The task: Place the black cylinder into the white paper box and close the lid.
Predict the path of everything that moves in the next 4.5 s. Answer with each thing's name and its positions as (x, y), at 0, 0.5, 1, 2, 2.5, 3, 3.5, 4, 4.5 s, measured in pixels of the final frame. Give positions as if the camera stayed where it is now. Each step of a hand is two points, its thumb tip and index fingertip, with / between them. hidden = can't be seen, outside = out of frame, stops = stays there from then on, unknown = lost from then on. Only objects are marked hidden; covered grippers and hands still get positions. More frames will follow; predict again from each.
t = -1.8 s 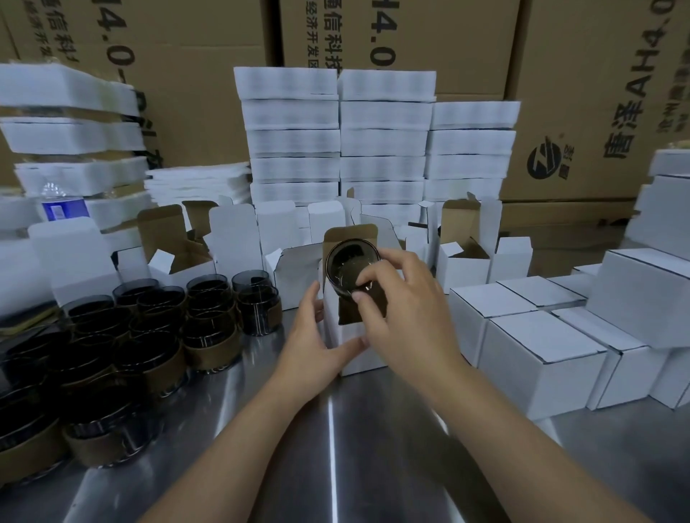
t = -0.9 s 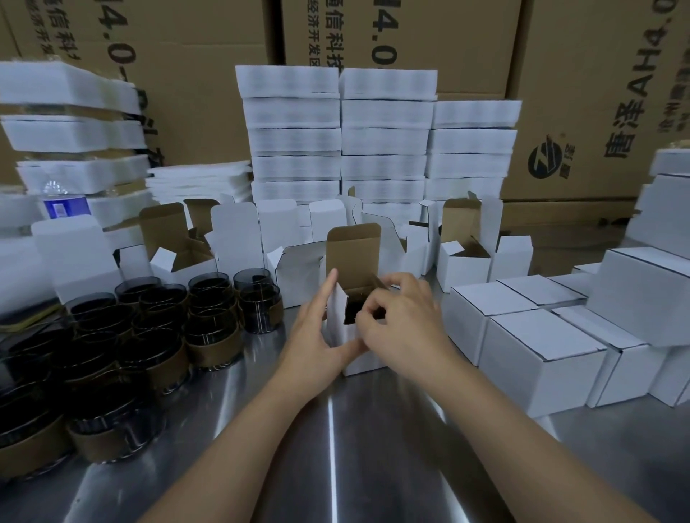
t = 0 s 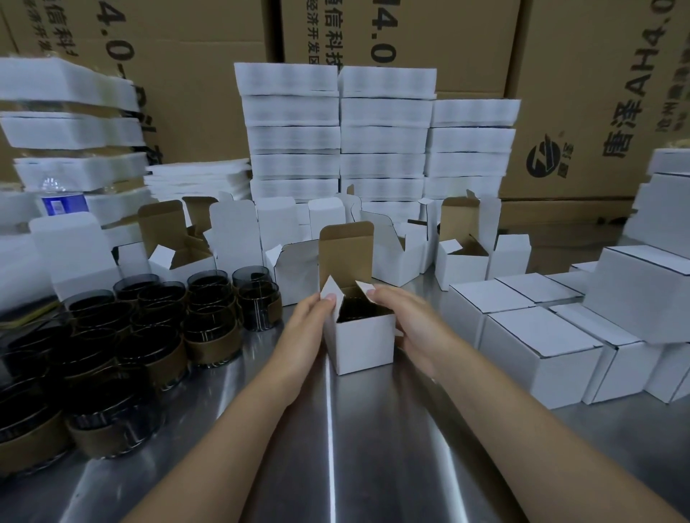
left hand: (332, 293)/(334, 294) (336, 308)/(324, 277) (335, 311)/(333, 288) (350, 322)/(355, 306) (361, 339)/(359, 302) (360, 343)/(360, 300) (353, 314)/(358, 298) (338, 319)/(356, 311) (337, 318)/(355, 325)
right hand: (365, 293)/(364, 290) (361, 314)/(363, 280) (363, 315)/(359, 288) (353, 338)/(341, 308) (356, 339)/(347, 304) (359, 341)/(348, 301) (366, 328)/(350, 301) (363, 320)/(347, 313) (353, 319)/(345, 316)

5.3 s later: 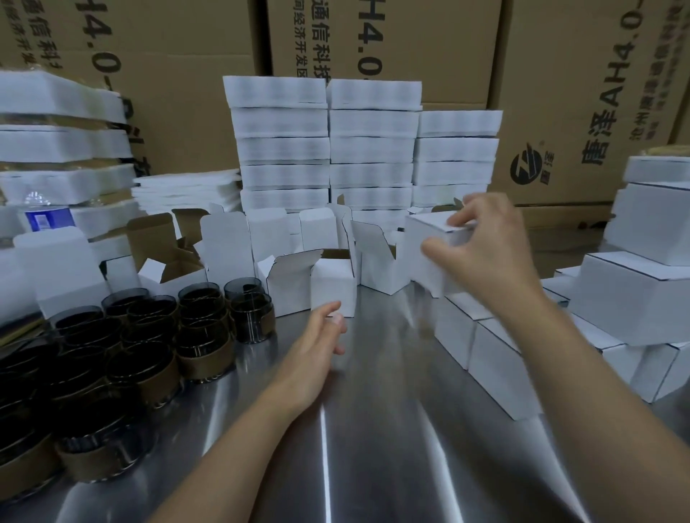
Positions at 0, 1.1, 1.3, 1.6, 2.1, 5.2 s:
white paper box: (440, 252) (552, 264) stops
black glass cylinder with brown band: (204, 352) (204, 352) (204, 352) (204, 352) (204, 352) (344, 259)
white paper box: (333, 284) (333, 284) (333, 284) (333, 284) (354, 297) (337, 331)
left hand: (338, 314)/(349, 301) (355, 333)/(365, 348) (360, 342)/(366, 347) (356, 348)/(362, 353) (353, 349)/(361, 346) (342, 338)/(306, 292)
right hand: (431, 240)/(447, 223) (473, 257)/(462, 232) (388, 285)/(371, 254) (360, 286)/(339, 241) (351, 270)/(393, 250) (353, 280)/(363, 269)

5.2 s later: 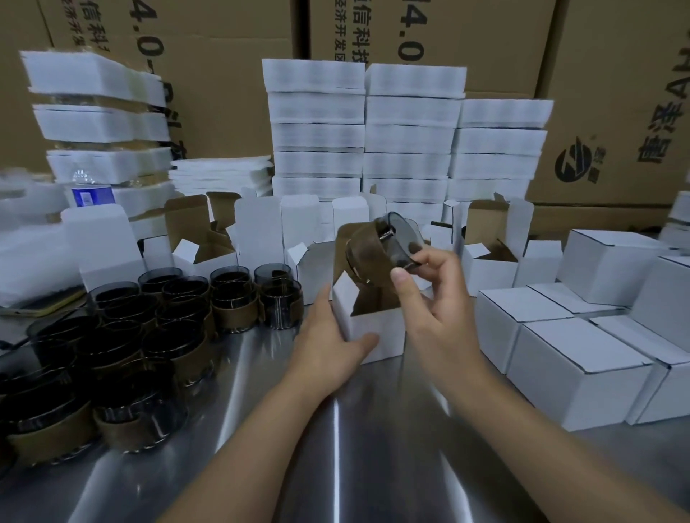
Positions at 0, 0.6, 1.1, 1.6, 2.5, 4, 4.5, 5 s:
black glass cylinder with brown band: (382, 248) (397, 252) (384, 271) (386, 302) (382, 313) hidden hidden hidden
white paper box: (370, 322) (375, 330) (377, 331) (379, 333) (386, 336) (383, 346) stops
left hand: (374, 330)/(338, 281) (383, 337)/(338, 283) (387, 337)/(341, 283) (391, 341)/(348, 281) (351, 290)/(359, 289) (352, 313)/(364, 310) (385, 342)/(384, 312) (389, 343)/(387, 312)
right hand: (392, 270)/(405, 258) (403, 276)/(412, 265) (383, 297)/(390, 289) (382, 304)/(386, 308) (404, 293)/(401, 279) (387, 304)/(390, 312) (378, 350)/(382, 309) (383, 344)/(382, 309)

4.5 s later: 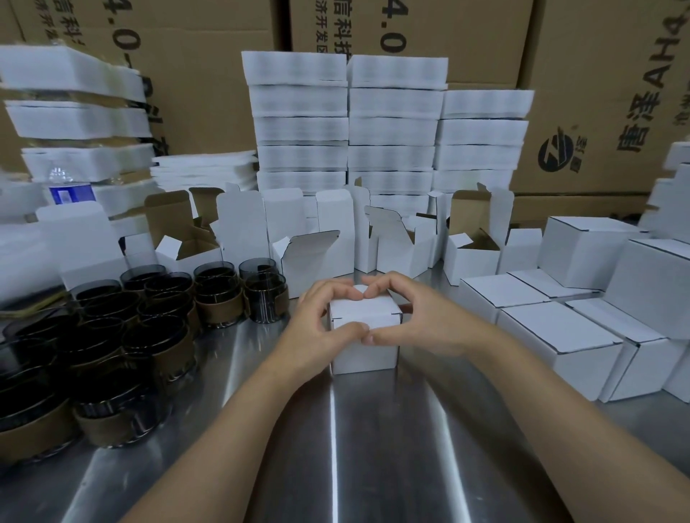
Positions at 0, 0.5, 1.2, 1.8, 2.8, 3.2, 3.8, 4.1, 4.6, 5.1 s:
white paper box: (364, 335) (364, 336) (365, 338) (366, 337) (348, 323) (471, 229) (553, 259) stops
white paper box: (522, 250) (522, 250) (522, 250) (522, 250) (522, 250) (522, 250) (522, 250) (522, 250) (522, 250) (452, 248)
white paper box with brown inner lid: (471, 260) (471, 260) (471, 260) (471, 260) (471, 260) (471, 260) (471, 260) (471, 260) (471, 260) (411, 257)
left hand: (366, 330)/(365, 302) (370, 332)/(369, 301) (351, 291)/(361, 294) (345, 310)/(358, 292) (321, 285)/(328, 266) (314, 280)/(322, 259) (329, 289)/(341, 271) (331, 290)/(345, 276) (340, 293)/(353, 278) (337, 291)/(347, 280)
right hand: (360, 338)/(363, 299) (364, 332)/(364, 299) (371, 318)/(353, 289) (367, 308)/(352, 298) (324, 323)/(357, 291) (459, 222)/(484, 200) (463, 238)/(458, 216) (444, 225)/(477, 212) (475, 228)/(494, 226) (435, 210)/(438, 216)

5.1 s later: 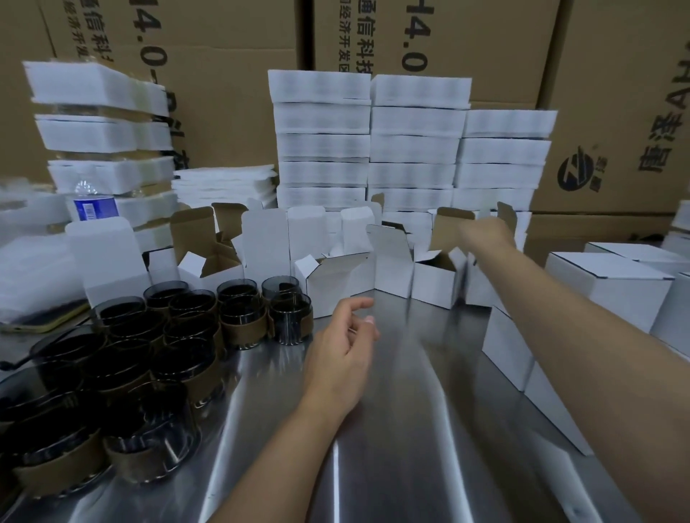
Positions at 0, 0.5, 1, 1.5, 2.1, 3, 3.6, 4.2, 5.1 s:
black glass cylinder with brown band: (290, 319) (290, 319) (290, 319) (290, 319) (290, 319) (362, 328) (409, 334) (393, 284) (397, 311)
white paper box: (487, 275) (422, 273) (417, 359) (438, 422) (393, 363) (306, 304) (339, 318) (393, 359) (396, 362)
left hand: (372, 319)/(381, 306) (399, 342)/(380, 296) (375, 310)/(374, 280) (428, 363)/(435, 339) (384, 312)/(364, 298) (269, 289)/(252, 278) (320, 282)/(289, 278) (402, 338)/(356, 294) (409, 346)/(363, 294)
right hand: (463, 232)/(465, 238) (427, 255)/(445, 209) (452, 285)/(447, 278) (477, 265)/(452, 284) (405, 306)/(406, 268) (301, 332)/(300, 318) (403, 328)/(422, 329) (405, 284)/(417, 296) (387, 328)/(402, 323)

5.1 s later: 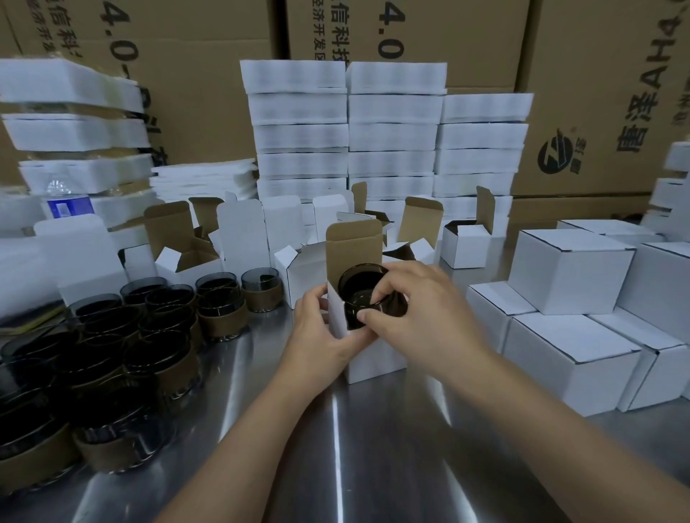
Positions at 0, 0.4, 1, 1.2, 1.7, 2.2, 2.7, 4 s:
black glass cylinder with brown band: (370, 294) (368, 310) (373, 315) (373, 315) (373, 315) hidden hidden hidden
left hand: (380, 327)/(338, 279) (376, 327)/(337, 279) (326, 289)/(330, 279) (340, 294)/(334, 282) (358, 308)/(333, 274) (341, 310)/(359, 306) (383, 340)/(366, 305) (370, 313)/(362, 299)
right hand: (359, 311)/(373, 304) (349, 312)/(368, 335) (415, 278)/(411, 278) (395, 296)/(386, 295) (382, 299)/(378, 272) (393, 305)/(378, 305) (376, 340)/(374, 306) (376, 313)/(359, 297)

